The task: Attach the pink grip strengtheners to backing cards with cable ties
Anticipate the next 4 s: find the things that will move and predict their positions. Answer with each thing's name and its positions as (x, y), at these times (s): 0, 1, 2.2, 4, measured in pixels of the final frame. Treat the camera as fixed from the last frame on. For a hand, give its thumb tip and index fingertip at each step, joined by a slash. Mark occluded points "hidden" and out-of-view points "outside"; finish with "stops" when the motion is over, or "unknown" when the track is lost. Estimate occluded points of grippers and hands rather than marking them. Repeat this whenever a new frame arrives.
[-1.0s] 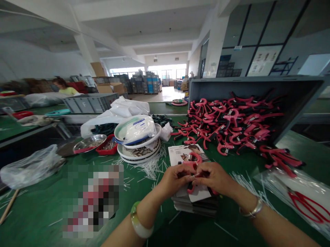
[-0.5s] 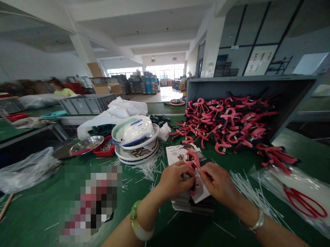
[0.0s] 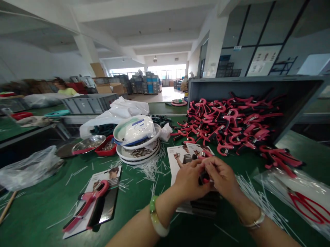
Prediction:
pink and black grip strengthener: (201, 165) (184, 158) (180, 157) (189, 158)
printed backing card: (202, 172) (183, 173) (182, 177) (196, 176)
red-handled scissors: (303, 202) (303, 202) (303, 202) (214, 173)
left hand: (210, 184)/(209, 164) (181, 168)/(185, 166) (179, 165)/(181, 163) (187, 160)/(186, 165)
right hand: (204, 161)/(201, 165) (186, 163)/(189, 171) (184, 165)/(186, 170) (214, 169)/(209, 163)

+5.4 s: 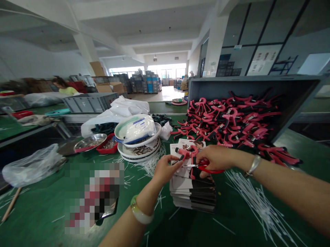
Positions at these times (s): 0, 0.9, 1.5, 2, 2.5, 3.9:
pink and black grip strengthener: (190, 155) (184, 156) (132, 174) (86, 190) stops
printed backing card: (189, 172) (186, 169) (139, 181) (98, 191) stops
red-handled scissors: (204, 167) (199, 160) (300, 193) (308, 193) stops
printed backing card: hidden hidden (190, 168) (190, 168) (186, 167) (194, 160)
white cable tie: hidden hidden hidden hidden (256, 172) (202, 159)
right hand: (202, 177)/(200, 167) (199, 173)/(199, 167) (295, 180)/(299, 187) (239, 184)/(240, 187) (257, 171)/(256, 176) (212, 163)/(212, 167)

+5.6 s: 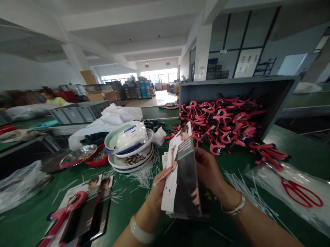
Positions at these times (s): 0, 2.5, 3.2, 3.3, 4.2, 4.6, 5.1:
printed backing card: (181, 172) (189, 169) (186, 168) (184, 168) (185, 173) (185, 175) (184, 176)
white cable tie: (165, 176) (172, 184) (186, 150) (184, 154) hidden hidden hidden
white cable tie: hidden hidden hidden hidden (235, 176) (238, 156) (198, 179)
left hand: (173, 168)/(177, 165) (180, 174)/(181, 167) (182, 168)/(180, 160) (181, 167)/(178, 158) unknown
right hand: (186, 155)/(185, 157) (207, 158)/(199, 149) (200, 149)/(198, 150) (211, 141)/(208, 141) (237, 183)/(236, 184) (229, 170)/(228, 167) (188, 182)/(185, 185)

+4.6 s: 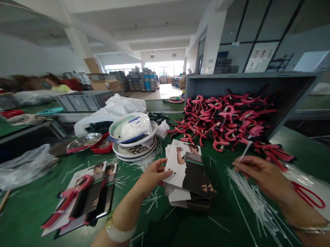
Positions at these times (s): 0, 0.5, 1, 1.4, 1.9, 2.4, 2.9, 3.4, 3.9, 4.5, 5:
printed backing card: (187, 168) (185, 169) (190, 170) (190, 167) (190, 172) (192, 167) (202, 161) (212, 154) (205, 158) (184, 166) (190, 168)
white cable tie: hidden hidden hidden hidden hidden (198, 149) (201, 146) (200, 144) (200, 142) hidden hidden
white cable tie: (244, 152) (202, 171) (210, 171) (209, 185) (207, 187) (192, 176) (205, 166) (212, 159) (200, 157) (177, 170) (172, 174)
left hand: (175, 172)/(170, 162) (172, 174)/(171, 165) (172, 175)/(174, 169) (184, 181)/(184, 173) (174, 178)/(179, 176) (178, 174)/(185, 175) (197, 159)/(193, 160) (209, 153)/(209, 160) (199, 150)/(194, 154) (165, 161)/(167, 165) (174, 178)/(175, 164)
right hand: (234, 166)/(232, 163) (192, 174)/(189, 177) (194, 170)/(192, 172) (194, 177)/(192, 179) (205, 191)/(199, 182) (196, 192)/(192, 178) (215, 182)/(209, 168) (222, 169)/(218, 160) (214, 178)/(209, 166) (190, 188)/(189, 171) (224, 144)/(219, 139)

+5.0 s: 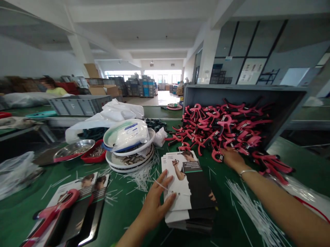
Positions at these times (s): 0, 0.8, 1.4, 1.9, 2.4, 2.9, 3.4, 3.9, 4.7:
printed backing card: (189, 181) (190, 184) (186, 186) (185, 194) stops
pink and black grip strengthener: (222, 155) (220, 128) (203, 151) (186, 173) (184, 175) (188, 174) (188, 176) stops
white cable tie: hidden hidden hidden hidden hidden (188, 161) (190, 170) (191, 168) hidden
left hand: (173, 194)/(173, 177) (178, 193)/(178, 177) (178, 195)/(178, 178) (178, 193)/(169, 170) (162, 169)/(167, 161) (190, 161)/(191, 161) (187, 170)/(191, 170) (185, 172)/(193, 169) (190, 171)/(195, 173)
right hand: (224, 154)/(218, 149) (224, 128)/(223, 124) unknown

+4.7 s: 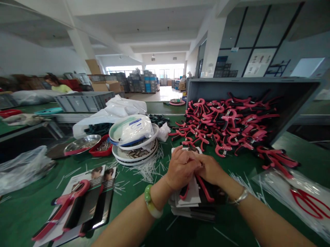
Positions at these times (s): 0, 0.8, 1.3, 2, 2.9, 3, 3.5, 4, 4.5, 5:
white cable tie: hidden hidden hidden (176, 182) (185, 179) (185, 179) (186, 179) (186, 179) (186, 181) (194, 174)
left hand: (195, 164)/(199, 167) (187, 166)/(188, 164) (193, 171)/(189, 169) (173, 179)/(171, 176) (177, 183)/(184, 178) (178, 183)/(184, 178) (179, 183)/(186, 178) (179, 183)/(185, 178) (187, 183)/(189, 180) (191, 187)/(193, 184)
right hand: (192, 167)/(188, 167) (195, 174)/(190, 177) (193, 179)/(193, 185) (195, 190)/(192, 192) (188, 180)/(187, 182) (188, 180)/(187, 182) (189, 180)/(188, 182) (188, 180)/(188, 184) (185, 183)/(190, 189) (197, 180)/(197, 187)

